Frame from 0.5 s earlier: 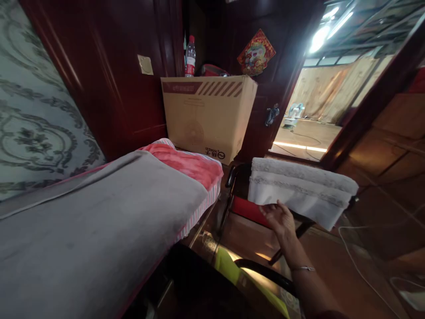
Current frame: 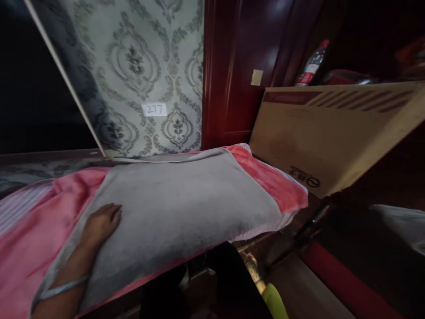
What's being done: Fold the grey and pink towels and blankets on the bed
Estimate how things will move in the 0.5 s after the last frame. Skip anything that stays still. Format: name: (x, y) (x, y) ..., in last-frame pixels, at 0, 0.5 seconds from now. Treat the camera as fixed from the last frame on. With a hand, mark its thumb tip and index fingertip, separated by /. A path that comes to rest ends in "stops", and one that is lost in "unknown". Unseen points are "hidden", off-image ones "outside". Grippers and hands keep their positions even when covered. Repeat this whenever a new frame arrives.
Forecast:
left hand: (117, 212)/(121, 209) (136, 216)/(142, 212)

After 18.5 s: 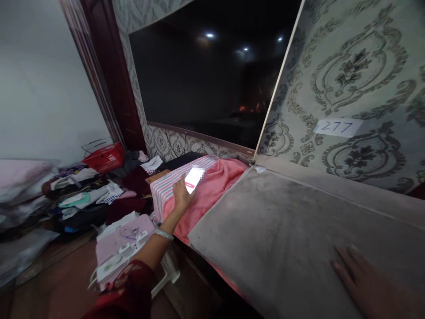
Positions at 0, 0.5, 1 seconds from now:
smartphone: (194, 179) (197, 189) (194, 191)
left hand: (193, 188)/(184, 174) (196, 198)/(189, 184) (191, 199)/(188, 183)

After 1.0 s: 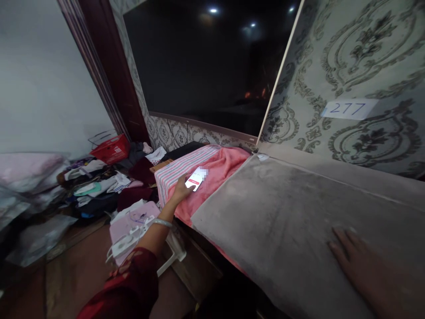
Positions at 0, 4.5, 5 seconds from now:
grey towel with white tag: (305, 226) (332, 260) (323, 253)
smartphone: (196, 179) (205, 172) (205, 172)
left hand: (193, 186)/(190, 172) (245, 177)/(241, 174) (245, 180)/(242, 174)

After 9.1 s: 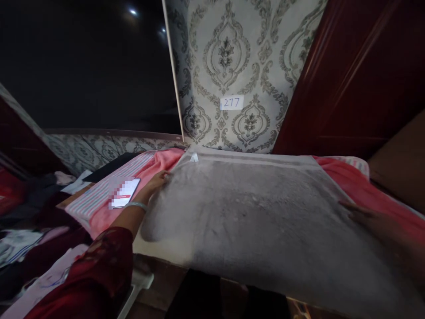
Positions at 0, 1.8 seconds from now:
grey towel with white tag: (256, 217) (232, 222)
right hand: (347, 207)/(337, 201) (415, 214)/(407, 214)

